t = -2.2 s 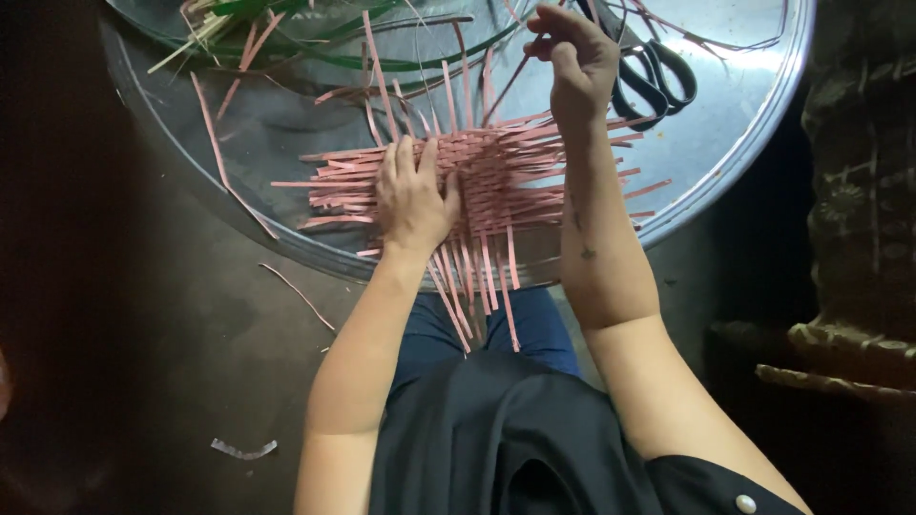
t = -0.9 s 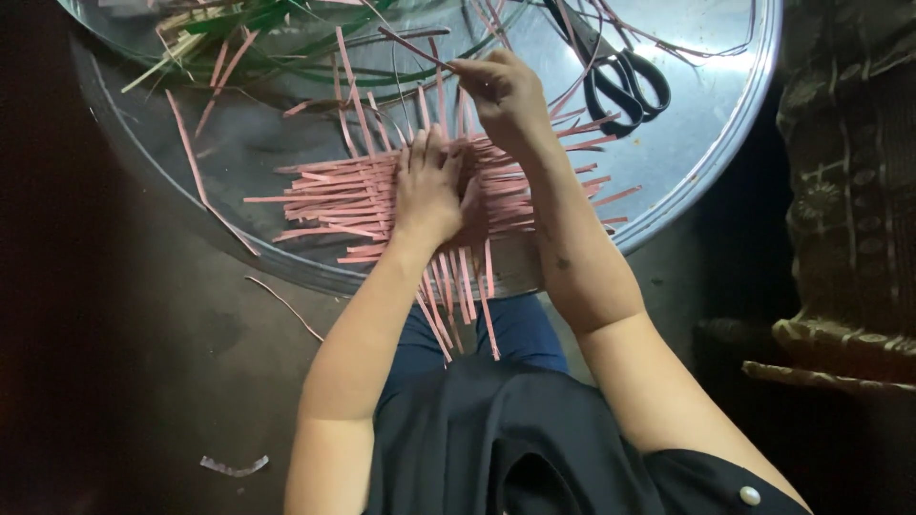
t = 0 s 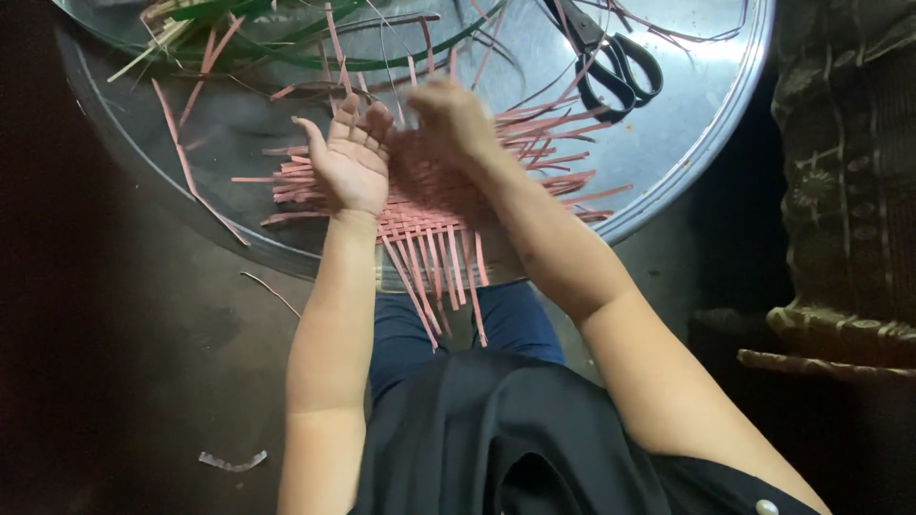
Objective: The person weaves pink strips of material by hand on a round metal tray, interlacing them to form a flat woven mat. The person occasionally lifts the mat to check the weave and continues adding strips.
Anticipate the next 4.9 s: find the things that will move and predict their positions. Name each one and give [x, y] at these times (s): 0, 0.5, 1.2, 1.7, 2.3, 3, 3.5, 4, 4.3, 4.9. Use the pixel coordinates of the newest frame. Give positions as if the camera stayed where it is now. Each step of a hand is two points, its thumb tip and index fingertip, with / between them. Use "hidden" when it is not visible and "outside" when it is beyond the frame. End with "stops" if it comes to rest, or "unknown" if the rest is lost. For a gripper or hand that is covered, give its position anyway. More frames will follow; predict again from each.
long pink weaving strip: [477, 74] [477, 40] [514, 110] [536, 118] [521, 118] [520, 114] [518, 113] [519, 109] [518, 114] [516, 120]
left hand: [297, 122]/[355, 100] [459, 163]/[459, 146] [470, 170]/[457, 123] [469, 168]/[449, 125] [469, 168]/[448, 120] [470, 167]/[449, 117] [469, 167]/[449, 118] [472, 168]/[450, 115] [472, 163]/[449, 118] [449, 123]/[441, 96]
right hand: [419, 98]/[404, 111] [473, 60]/[464, 39] [520, 112]/[496, 109] [527, 112]/[517, 113] [513, 123]/[480, 117] [501, 109]/[480, 108] [501, 111]/[467, 115] [482, 105]/[473, 108] [480, 108]/[472, 112] [485, 112]/[465, 112]

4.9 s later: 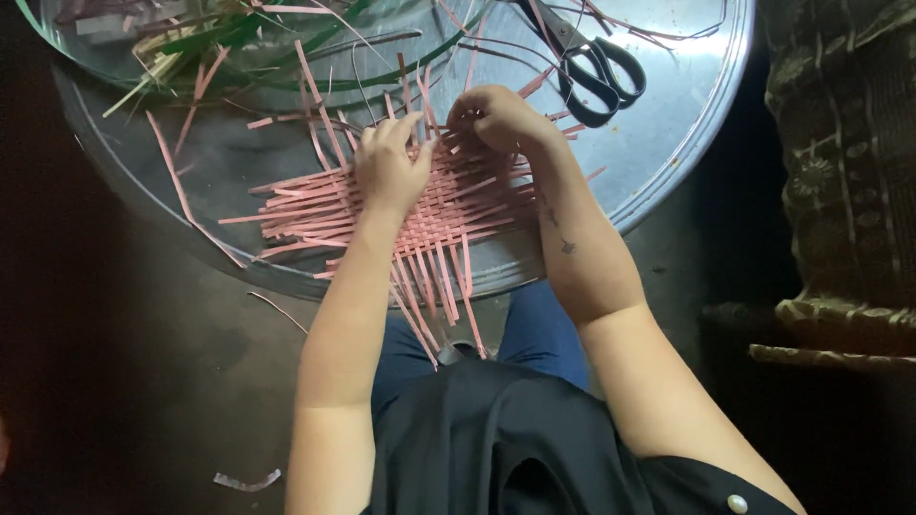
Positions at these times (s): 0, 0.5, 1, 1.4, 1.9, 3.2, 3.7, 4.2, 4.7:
long pink weaving strip: [498, 132] [498, 131] [496, 132] [495, 131] [488, 129] [475, 122] [467, 126] [465, 128] [460, 131]
left hand: [432, 140]/[423, 114] [432, 145]/[428, 127] [425, 141]/[426, 126] [422, 135]/[427, 118] [422, 134]/[423, 121] [388, 125]/[391, 141] [375, 115]/[384, 125] [385, 117]/[415, 127] [392, 111]/[384, 98]
right hand: [467, 126]/[448, 128] [474, 125]/[456, 131] [468, 121]/[452, 127] [465, 123]/[452, 127] [466, 121]/[449, 124] [516, 36]/[522, 30] [420, 126]/[414, 115] [424, 128]/[423, 132] [419, 125]/[425, 131]

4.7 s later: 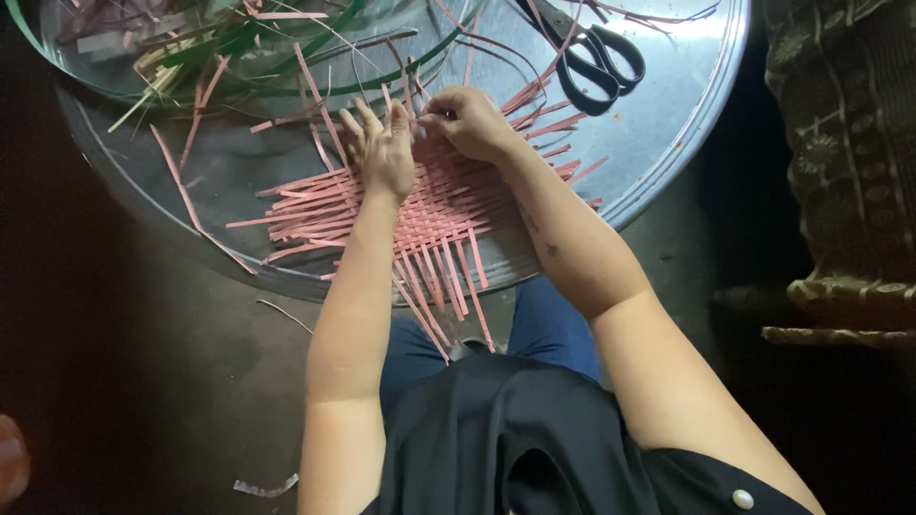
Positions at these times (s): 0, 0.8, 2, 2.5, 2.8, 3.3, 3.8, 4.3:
left hand: [393, 107]/[384, 96] [396, 117]/[421, 129] [346, 139]/[350, 153] [348, 140]/[353, 153] [352, 137]/[354, 133] [334, 83]/[337, 128] [382, 122]/[387, 124] [366, 148]/[384, 124]
right hand: [420, 121]/[426, 127] [419, 110]/[423, 126] [415, 131]/[423, 120] [394, 133]/[389, 131] [405, 132]/[397, 141] [412, 131]/[405, 132] [404, 122]/[409, 127] [399, 127]/[403, 139]

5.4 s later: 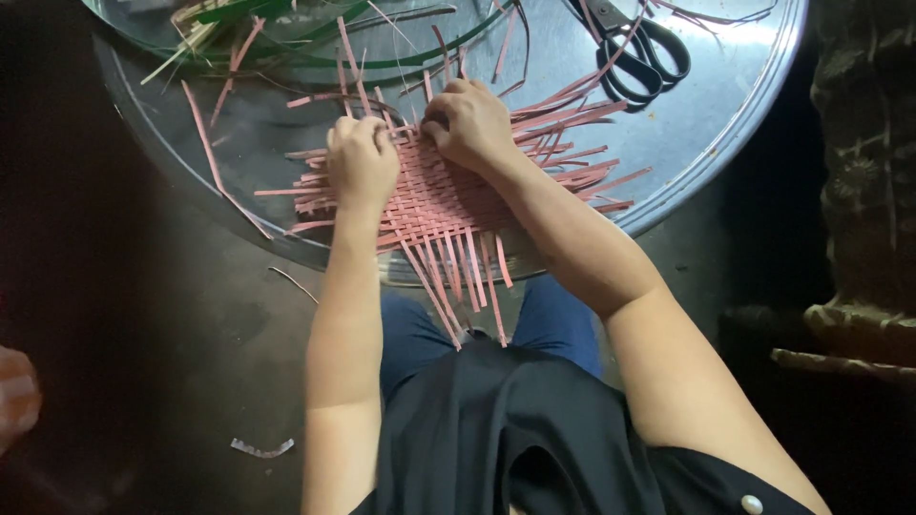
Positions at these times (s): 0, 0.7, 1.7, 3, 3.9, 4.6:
long pink weaving strip: [469, 119] [471, 121] [461, 123] [459, 125] [438, 121] [450, 121]
left hand: [376, 133]/[383, 130] [373, 130]/[380, 134] [381, 123]/[392, 132] [372, 137]/[370, 144] [328, 128]/[329, 136] [420, 171]/[402, 133]
right hand: [421, 122]/[430, 118] [413, 134]/[402, 127] [414, 124]/[411, 127] [401, 137]/[404, 127] [406, 136]/[404, 120] [470, 75]/[461, 67]

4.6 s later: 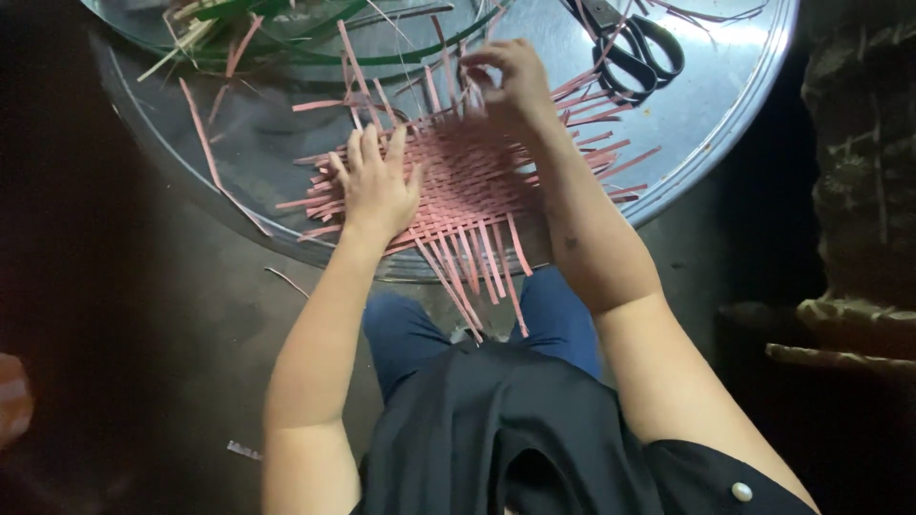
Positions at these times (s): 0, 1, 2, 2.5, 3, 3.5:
left hand: [420, 166]/[402, 128] [424, 158]/[410, 118] [430, 142]/[404, 137] [423, 156]/[444, 112] [464, 144]/[449, 123] [460, 146]/[440, 123]
right hand: [469, 70]/[461, 62] [489, 104]/[484, 110] [493, 104]/[486, 103] [495, 105]/[488, 108] [503, 107]/[489, 111] [485, 112]/[482, 113]

